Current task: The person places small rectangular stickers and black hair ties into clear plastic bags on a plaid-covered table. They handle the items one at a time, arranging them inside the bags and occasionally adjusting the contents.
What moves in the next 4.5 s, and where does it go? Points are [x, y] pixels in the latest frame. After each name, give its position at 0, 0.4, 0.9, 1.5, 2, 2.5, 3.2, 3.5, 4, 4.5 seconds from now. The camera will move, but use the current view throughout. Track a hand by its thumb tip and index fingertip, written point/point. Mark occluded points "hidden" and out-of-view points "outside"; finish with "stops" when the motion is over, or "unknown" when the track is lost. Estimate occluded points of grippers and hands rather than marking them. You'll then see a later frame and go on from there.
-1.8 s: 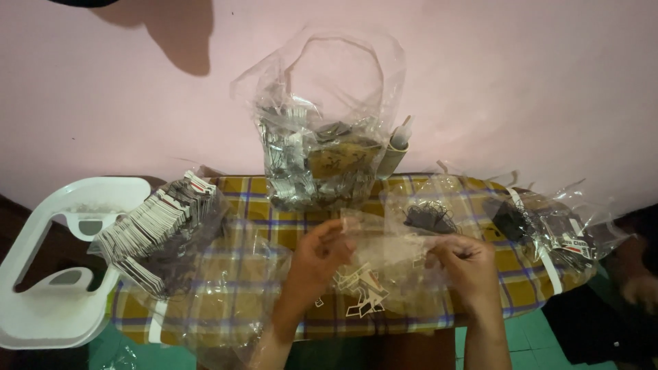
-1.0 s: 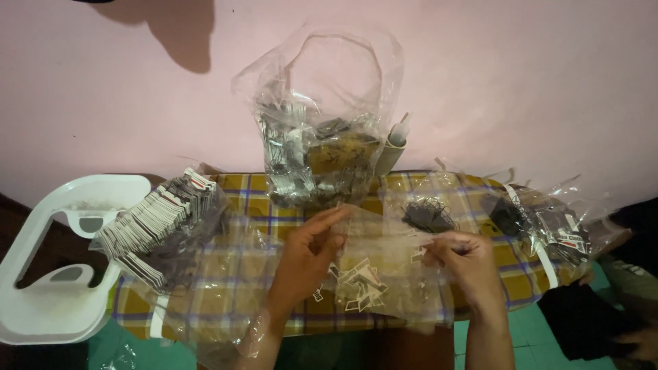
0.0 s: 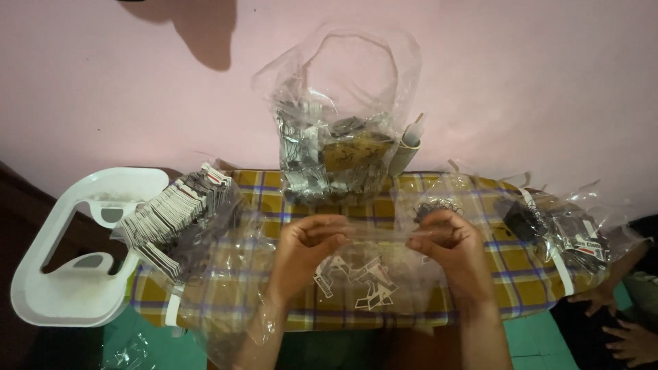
empty clear plastic bag: [376, 267] [378, 259] [384, 236] [380, 262] [393, 260] [393, 207] [383, 241] [389, 266] [382, 238] [391, 30]
left hand: [344, 239]/[346, 221] [350, 233]/[344, 214] [348, 252]/[339, 199] [330, 241]/[334, 244] [370, 274]/[372, 247] [377, 240]/[372, 231] [366, 238]/[368, 230] [354, 237]/[370, 230] [378, 255]/[370, 219] [288, 143]/[300, 103]
right hand: [411, 242]/[421, 225] [412, 233]/[415, 219] [407, 243]/[412, 217] [432, 259]/[420, 263] [440, 250]/[429, 261] [407, 222]/[423, 210] [389, 240]/[385, 226] [400, 247]/[393, 255] [384, 239]/[371, 216] [375, 37]/[369, 12]

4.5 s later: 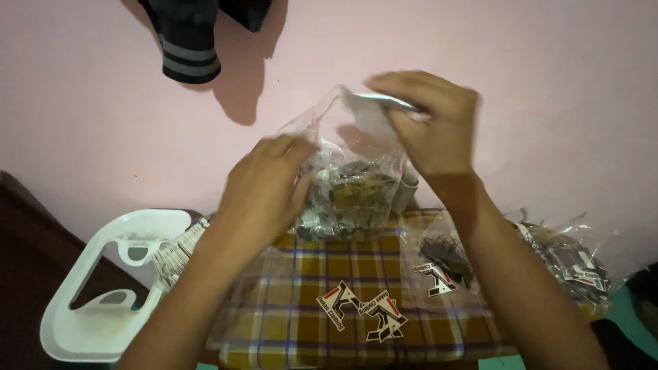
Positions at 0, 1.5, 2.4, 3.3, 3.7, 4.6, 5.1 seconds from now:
empty clear plastic bag: [386, 101] [361, 168] stops
X-shaped logo sticker tag: [338, 303] [338, 303] [338, 303] [347, 283] [340, 284] [338, 256] [336, 253]
bundle of black ties: [445, 257] [445, 257] [439, 250] [408, 258] stops
left hand: [307, 183]/[316, 151] [429, 317]/[435, 304] [353, 288]/[356, 277] [343, 288]/[346, 277] [348, 308]/[331, 273] [344, 273]/[346, 261] [343, 275]/[344, 262]
right hand: [374, 103]/[369, 87] [365, 102]/[354, 100] [445, 266]/[451, 254] [503, 271]/[503, 273] [508, 278]/[503, 277] [410, 267]/[403, 265] [359, 269]/[361, 266]

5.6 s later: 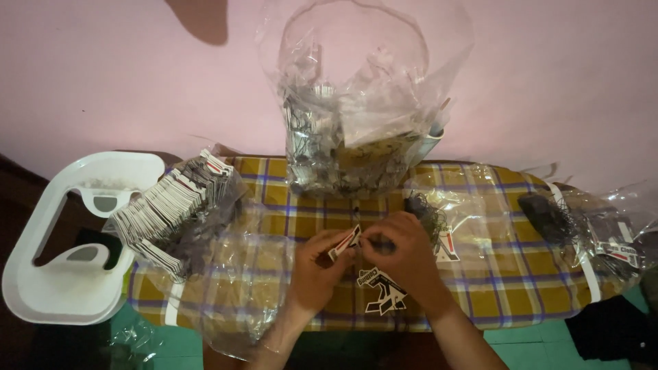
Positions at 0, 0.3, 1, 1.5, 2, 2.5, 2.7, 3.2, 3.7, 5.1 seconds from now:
X-shaped logo sticker tag: [347, 244] [347, 246] [372, 270] [380, 272] [378, 270] [381, 272] [380, 272] [375, 262] [384, 272] [386, 281]
left hand: [352, 251]/[357, 235] [354, 252]/[359, 236] [380, 270]/[378, 248] [388, 273]/[391, 252] [387, 276]/[388, 254] [392, 276]/[394, 259] [391, 274]/[393, 260] [384, 260]/[383, 246] [394, 270]/[392, 261] [397, 290]/[385, 270]
right hand: [360, 242]/[362, 238] [362, 243]/[367, 234] [381, 292]/[388, 286] [395, 306]/[398, 275] [386, 291]/[382, 285] [390, 294]/[390, 274] [390, 294]/[386, 283] [386, 305]/[389, 306] [418, 337]/[415, 334] [394, 364]/[390, 345]

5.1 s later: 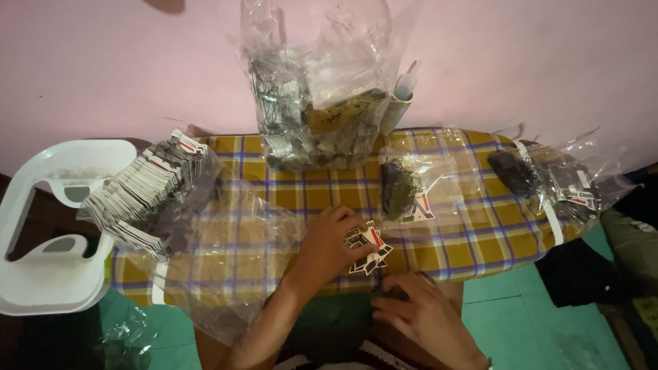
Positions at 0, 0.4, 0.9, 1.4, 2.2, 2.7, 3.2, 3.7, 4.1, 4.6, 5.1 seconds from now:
X-shaped logo sticker tag: [367, 242] [366, 241] [367, 242] [365, 244] [342, 234] [341, 236] [349, 221] [346, 202] [329, 218] [320, 217] [332, 221]
small pile of logo sticker tags: [370, 260] [370, 260] [369, 260] [365, 256] [331, 248] [331, 252] [336, 225] [337, 204] [325, 220] [319, 218] [333, 221]
single black tie: hidden hidden hidden hidden [337, 276] [331, 267] [324, 258] stops
left hand: [377, 248]/[366, 232] [379, 251]/[366, 232] [364, 236]/[367, 226] [365, 244]/[363, 213] [347, 250]/[348, 210] [350, 239]/[347, 196] [342, 245]/[359, 216] [343, 224]/[354, 238] [330, 251]/[329, 263] [333, 217]/[319, 202] [350, 218]/[344, 206]
right hand: [379, 316]/[373, 298] [362, 283]/[381, 256] [360, 283]/[376, 258] [361, 269]/[373, 253] [342, 254]/[345, 235] [334, 262]/[342, 235] [343, 238]/[361, 185] [347, 212]/[349, 171] [336, 207]/[318, 194] [331, 211]/[321, 191] [466, 190]/[471, 190]

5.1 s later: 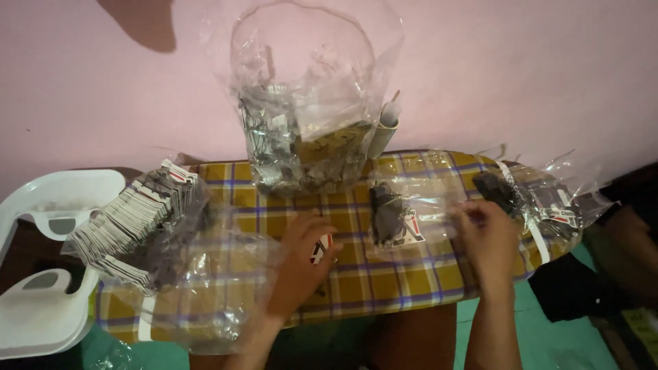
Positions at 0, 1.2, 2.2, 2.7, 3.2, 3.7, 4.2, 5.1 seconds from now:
small clear plastic bag: [414, 209] [393, 225] [346, 234] [369, 252] [362, 246] [345, 238] [329, 214] [359, 228]
bundle of black ties: [387, 213] [372, 216] [319, 223] [344, 247] [344, 249] [347, 252] [420, 235] [362, 262]
clear packet of black ties: [497, 191] [499, 191] [406, 194] stops
left hand: [340, 244]/[334, 232] [355, 224]/[351, 208] [287, 215]/[312, 195] [330, 253]/[333, 221] [328, 236]/[334, 205] [320, 219]/[330, 208] [277, 202]/[290, 194] [321, 214]/[321, 212]
right hand: [453, 212]/[458, 211] [509, 215]/[501, 203] [428, 214]/[433, 199] [347, 279]/[345, 233] [338, 271]/[332, 232] [358, 269]/[350, 253] [433, 251]/[435, 227] [401, 246]/[401, 225]

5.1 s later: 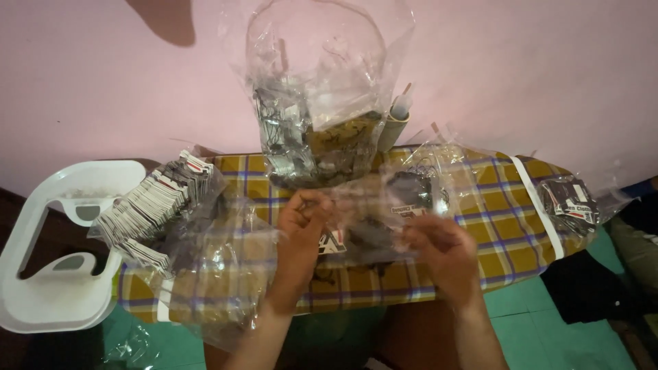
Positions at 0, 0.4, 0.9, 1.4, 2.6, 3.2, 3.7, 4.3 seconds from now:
small clear plastic bag: [368, 218] [382, 234] [384, 230] [380, 228] [369, 208] [377, 216] [375, 219] [391, 197]
left hand: [331, 203]/[331, 201] [341, 216]/[341, 210] [344, 220]/[347, 201] [323, 215]/[335, 213] [323, 232]/[325, 206] [328, 231]/[330, 206] [330, 223]/[328, 197] [343, 224]/[345, 208]
right hand: [410, 236]/[410, 216] [414, 243]/[416, 197] [416, 230]/[425, 187] [421, 236]/[468, 179] [406, 247]/[407, 198] [413, 241]/[420, 196] [412, 232]/[421, 193] [394, 256]/[424, 178]

